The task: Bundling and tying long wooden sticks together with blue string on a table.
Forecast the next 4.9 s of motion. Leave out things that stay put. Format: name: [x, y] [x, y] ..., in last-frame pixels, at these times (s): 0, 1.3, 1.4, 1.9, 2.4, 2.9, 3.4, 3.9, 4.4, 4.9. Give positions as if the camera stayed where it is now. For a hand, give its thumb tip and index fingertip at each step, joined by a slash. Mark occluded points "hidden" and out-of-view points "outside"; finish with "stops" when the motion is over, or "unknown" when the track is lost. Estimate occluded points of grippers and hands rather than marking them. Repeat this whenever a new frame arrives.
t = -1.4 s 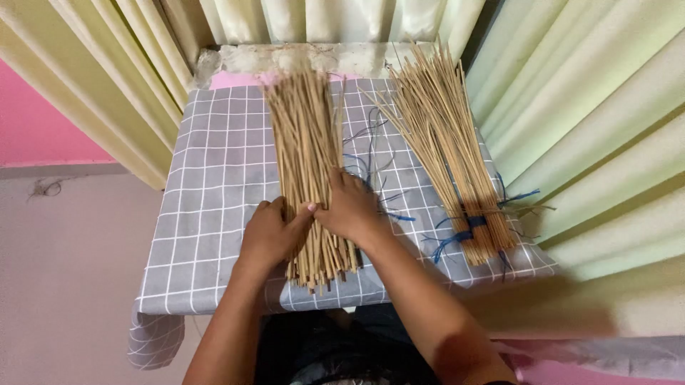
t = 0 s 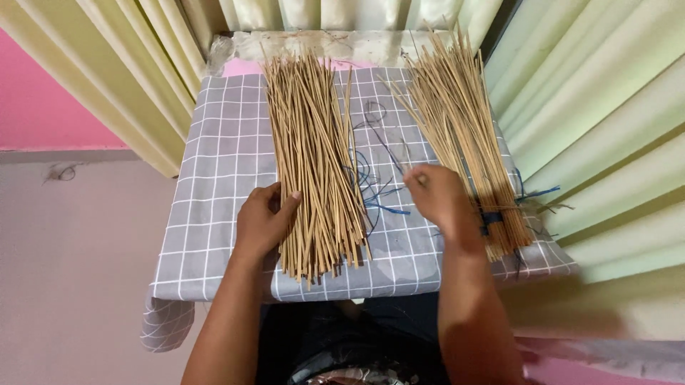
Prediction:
thin dark string: [402, 171] [420, 198] [420, 199] [420, 200] [419, 199] [419, 200] [420, 202] [373, 207] hidden hidden
bunch of long wooden sticks: hidden [279, 170] [274, 168] [261, 165] [247, 118] [225, 106] [170, 106] [315, 138] [330, 138] [343, 139]
left hand: [301, 195]/[281, 188] [285, 180]/[279, 184] [278, 177]/[272, 186] [271, 174]/[269, 184] [262, 134]/[267, 138] [246, 119]/[248, 119] [244, 183]/[250, 184] [324, 219]/[330, 224] [330, 228]/[334, 230] [347, 233]/[351, 234]
right hand: [405, 180]/[406, 179] [420, 201]/[419, 195] [420, 202]/[418, 197] [420, 202]/[417, 197] [420, 203]/[417, 198] [420, 202]/[417, 198] [423, 201]/[417, 199] [372, 212]/[366, 205] [381, 206]/[365, 210] [364, 216]/[355, 220]

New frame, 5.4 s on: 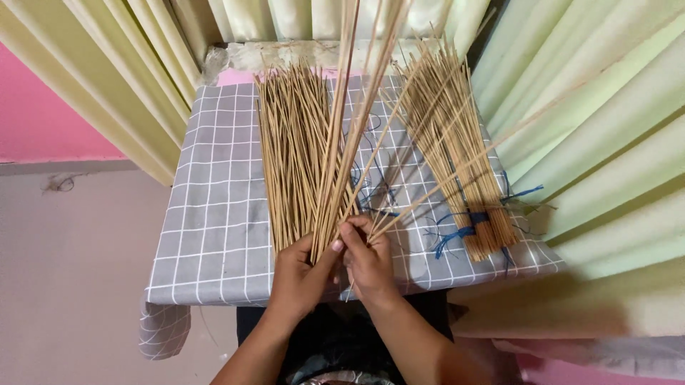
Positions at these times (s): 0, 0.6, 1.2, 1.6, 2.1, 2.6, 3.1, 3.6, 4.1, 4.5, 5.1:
bunch of long wooden sticks: [345, 150] [350, 158] [354, 165] [365, 165] [369, 165] [378, 164] [393, 164] [401, 170] [398, 164] [401, 168] [411, 174]
left hand: [339, 243]/[340, 257] [337, 248]/[343, 241] [342, 254]/[345, 249] [335, 247]/[337, 250] [331, 241]/[330, 258] [333, 243]/[342, 251] [337, 246]/[344, 252] [336, 245]/[343, 258] [340, 250]/[348, 262] [338, 249]/[345, 263] [344, 253]/[338, 276]
right hand: [345, 226]/[344, 232] [348, 226]/[344, 230] [343, 230]/[347, 228] [369, 214]/[361, 217] [366, 214]/[358, 218] [369, 213]/[355, 220] [362, 220]/[359, 223] [366, 218]/[355, 226] [350, 224]/[346, 225] [364, 218]/[356, 206] [363, 220]/[358, 222]

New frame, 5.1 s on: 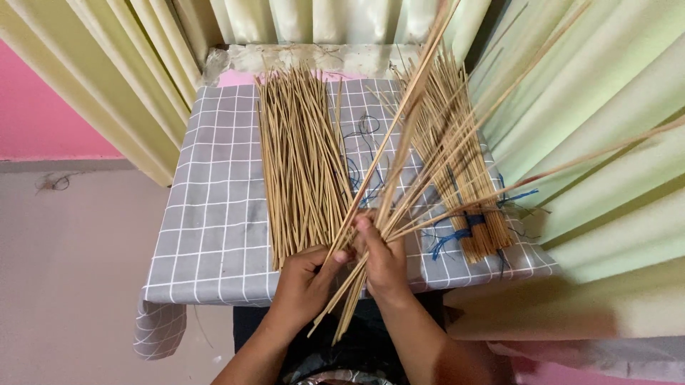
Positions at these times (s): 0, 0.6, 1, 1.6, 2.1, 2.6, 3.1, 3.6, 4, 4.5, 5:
bunch of long wooden sticks: [410, 176] [402, 178] [419, 160] [560, 190] [519, 135] [537, 156] [541, 159] [542, 154] [520, 148] [426, 115] [454, 128]
handful of long wooden sticks: hidden hidden hidden hidden hidden [264, 170] [248, 145] [172, 102] [172, 126] [335, 145] [323, 141]
left hand: [343, 254]/[337, 277] [349, 260]/[339, 281] [377, 300]/[357, 295] [287, 236]/[278, 247] [306, 192]/[282, 194] [277, 177]/[270, 178] [272, 157]/[269, 164] [191, 117]/[204, 137] [229, 212]/[237, 216] [333, 225]/[338, 234] [323, 222]/[336, 231]
right hand: [362, 221]/[358, 224] [352, 227]/[350, 222] [361, 233]/[361, 250] [613, 142]/[576, 184] [412, 210]/[410, 238] [420, 210]/[420, 238] [421, 210]/[420, 235] [428, 207]/[424, 233] [416, 213]/[412, 238] [331, 212]/[330, 205] [378, 196]/[369, 195]

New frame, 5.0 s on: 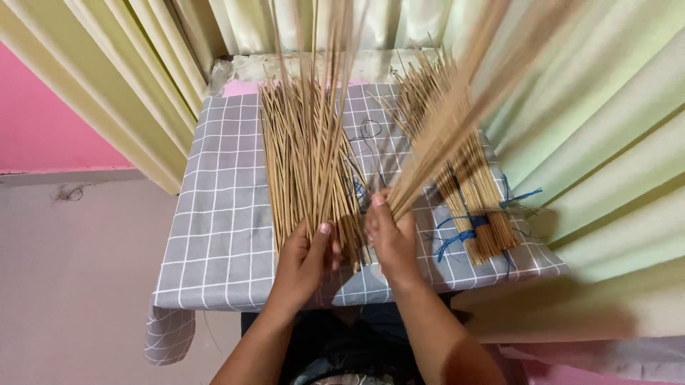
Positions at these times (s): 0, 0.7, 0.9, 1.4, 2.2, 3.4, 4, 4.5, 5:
bunch of long wooden sticks: [452, 128] [477, 142] [463, 139] [453, 136] [440, 132] [449, 141] [457, 144] [442, 143] [455, 153]
handful of long wooden sticks: [323, 144] [331, 154] [339, 150] [340, 153] [358, 154] [359, 158] [341, 158] [358, 160] hidden
left hand: [325, 224]/[337, 233] [335, 233]/[340, 238] [334, 234]/[342, 245] [340, 237]/[338, 262] [341, 246]/[344, 261] [332, 241]/[337, 263] [335, 244]/[334, 265] [334, 246]/[329, 273] [337, 251]/[330, 275]
right hand: [379, 198]/[370, 197] [369, 204]/[361, 199] [354, 208]/[347, 207] [346, 215]/[345, 211] [354, 214]/[345, 213] [348, 220]/[347, 217] [361, 211]/[354, 219] [353, 217]/[348, 225] [359, 216]/[360, 222]

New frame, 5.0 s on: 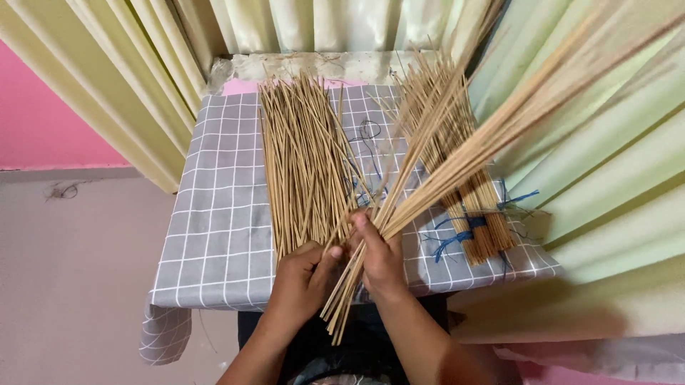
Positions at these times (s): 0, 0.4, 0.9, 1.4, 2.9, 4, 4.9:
bunch of long wooden sticks: [455, 155] [467, 161] [550, 164] [500, 137] [467, 140] [470, 138] [457, 130]
handful of long wooden sticks: hidden hidden hidden hidden [334, 145] [350, 145] [366, 152]
left hand: [337, 251]/[330, 275] [373, 292]/[351, 270] [319, 254]/[313, 256] [290, 212]/[274, 212] [327, 228]/[336, 236] [337, 233]/[342, 238] [349, 247]/[347, 247]
right hand: [359, 216]/[360, 222] [364, 224]/[357, 230] [513, 159]/[508, 191] [419, 214]/[418, 240] [369, 206]/[359, 211] [364, 208]/[356, 206] [347, 218]/[350, 210]

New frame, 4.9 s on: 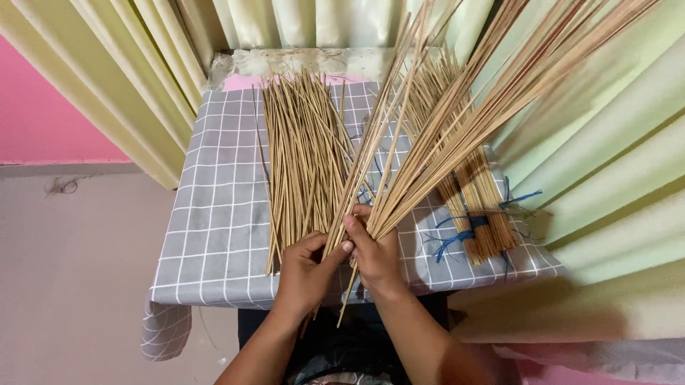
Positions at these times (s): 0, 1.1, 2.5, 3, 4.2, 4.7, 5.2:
bunch of long wooden sticks: [460, 128] [452, 131] [547, 165] [500, 136] [487, 138] [474, 142] [458, 141]
handful of long wooden sticks: [368, 150] [355, 159] [323, 159] [329, 156] [347, 149] [368, 161] [376, 175]
left hand: [349, 245]/[348, 245] [344, 238]/[347, 245] [318, 232]/[325, 238] [318, 235]/[329, 233] [331, 244]/[347, 240] [337, 249]/[344, 265] [340, 253]/[349, 266]
right hand: [348, 216]/[351, 209] [360, 215]/[363, 213] [461, 187]/[455, 201] [412, 207]/[409, 224] [378, 215]/[370, 213] [364, 219]/[363, 224] [357, 222]/[361, 231]

